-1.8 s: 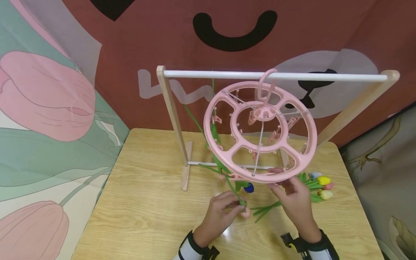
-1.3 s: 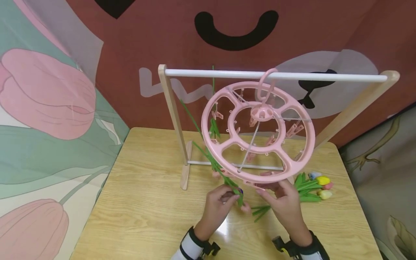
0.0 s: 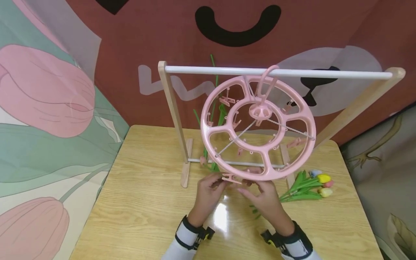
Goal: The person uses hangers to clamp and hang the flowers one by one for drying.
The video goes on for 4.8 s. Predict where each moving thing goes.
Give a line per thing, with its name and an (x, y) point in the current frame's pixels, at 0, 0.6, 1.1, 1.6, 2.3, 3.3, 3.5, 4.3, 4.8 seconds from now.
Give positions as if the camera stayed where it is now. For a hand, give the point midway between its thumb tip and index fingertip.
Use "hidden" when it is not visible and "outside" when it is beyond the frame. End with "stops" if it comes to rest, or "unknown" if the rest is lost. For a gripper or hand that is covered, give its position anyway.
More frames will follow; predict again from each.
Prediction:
pale pink tulip: (218, 175) (207, 168) (202, 159) (207, 161) (255, 175) stops
bright yellow tulip: (306, 185) (306, 185) (306, 185) (306, 185) (302, 185) (287, 193) (282, 194) (264, 195) (258, 195)
left hand: (231, 180) (213, 172) (208, 167) (213, 169) (221, 186) (247, 200) (247, 200) (225, 194) (232, 203)
right hand: (242, 184) (263, 192) (283, 191) (299, 194) (294, 189) (285, 194) (277, 195) (275, 198) (272, 201)

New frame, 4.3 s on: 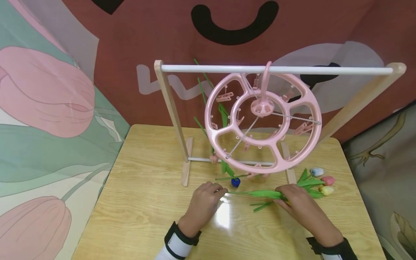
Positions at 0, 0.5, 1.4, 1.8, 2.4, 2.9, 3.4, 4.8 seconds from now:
bright yellow tulip: (263, 194) (258, 194) (233, 186) (228, 185) (224, 184) (220, 185) (219, 186) (222, 174)
left hand: (225, 193) (232, 202) (243, 188) (239, 188) (237, 188) (232, 188) (231, 190) (238, 186)
right hand: (276, 197) (273, 200) (251, 197) (269, 191) (290, 161) (285, 168) (274, 177) (241, 179)

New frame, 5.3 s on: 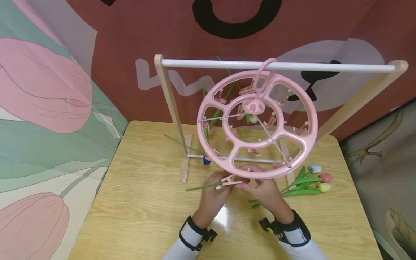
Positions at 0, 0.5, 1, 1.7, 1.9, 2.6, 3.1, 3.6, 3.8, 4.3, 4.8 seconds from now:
bright yellow tulip: (217, 185) (206, 173) (203, 166) (211, 170) (212, 172) (242, 175) stops
cream and orange tulip: (302, 190) (302, 190) (302, 190) (302, 190) (302, 190) (304, 186) (303, 183) (306, 189) (293, 191) (276, 192) (268, 189)
left hand: (235, 178) (221, 174) (217, 169) (222, 170) (221, 174) (227, 193) (251, 205) (256, 194) (250, 194) (236, 192) (225, 189)
right hand: (238, 179) (243, 183) (257, 191) (284, 192) (290, 188) (290, 195) (291, 191) (275, 193) (268, 196) (270, 193) (276, 192)

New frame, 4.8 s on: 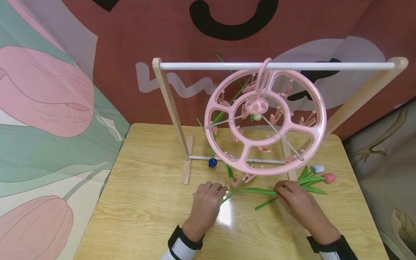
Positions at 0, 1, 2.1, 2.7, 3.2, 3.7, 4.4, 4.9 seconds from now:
pink round clip hanger: (263, 120) (263, 120) (263, 120) (261, 121) (255, 121) stops
cream and orange tulip: (255, 191) (228, 191) (232, 190) (237, 189) (229, 187) (220, 173) stops
left hand: (226, 191) (240, 192) (240, 195) (245, 197) (240, 194) (236, 182) (234, 177) (232, 176)
right hand: (277, 192) (254, 199) (301, 167) (286, 167) (261, 178) (243, 181) (235, 178) (234, 178)

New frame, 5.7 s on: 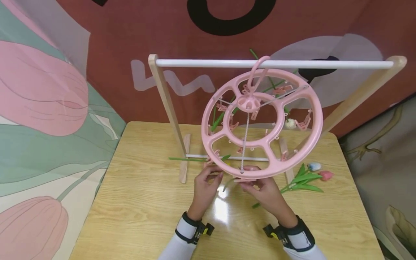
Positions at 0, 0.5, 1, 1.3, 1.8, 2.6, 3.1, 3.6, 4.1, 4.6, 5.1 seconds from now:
cream and orange tulip: (231, 181) (239, 181) stops
light blue tulip: (297, 179) (297, 179) (297, 179) (297, 179) (290, 180) (293, 187) (263, 191) (258, 189) (257, 188) (248, 184) (237, 183)
left hand: (225, 172) (222, 175) (224, 186) (230, 193) (240, 199) (248, 196) (232, 192) (224, 188) (230, 194) (242, 193) (241, 190)
right hand: (242, 178) (262, 180) (282, 184) (283, 190) (284, 186) (265, 194) (258, 192) (276, 193) (273, 196) (262, 198) (250, 199)

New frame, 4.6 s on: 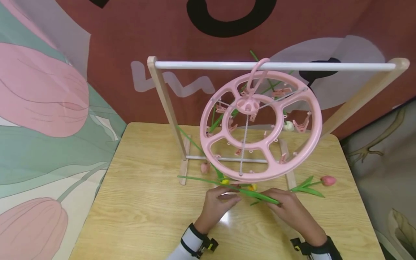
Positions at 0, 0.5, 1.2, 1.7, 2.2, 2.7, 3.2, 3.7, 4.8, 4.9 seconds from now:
pink round clip hanger: (257, 122) (257, 122) (257, 122) (259, 123) (252, 122) (250, 121) (248, 118) stops
light blue tulip: (242, 191) (230, 190) (224, 189) (228, 194) (231, 203) (226, 189) (225, 178) (221, 173) stops
left hand: (242, 195) (241, 192) (234, 192) (238, 199) (242, 203) (237, 195) (234, 183) (232, 179) stops
right hand: (262, 200) (249, 201) (292, 167) (284, 161) (275, 173) (257, 180) (242, 176) stops

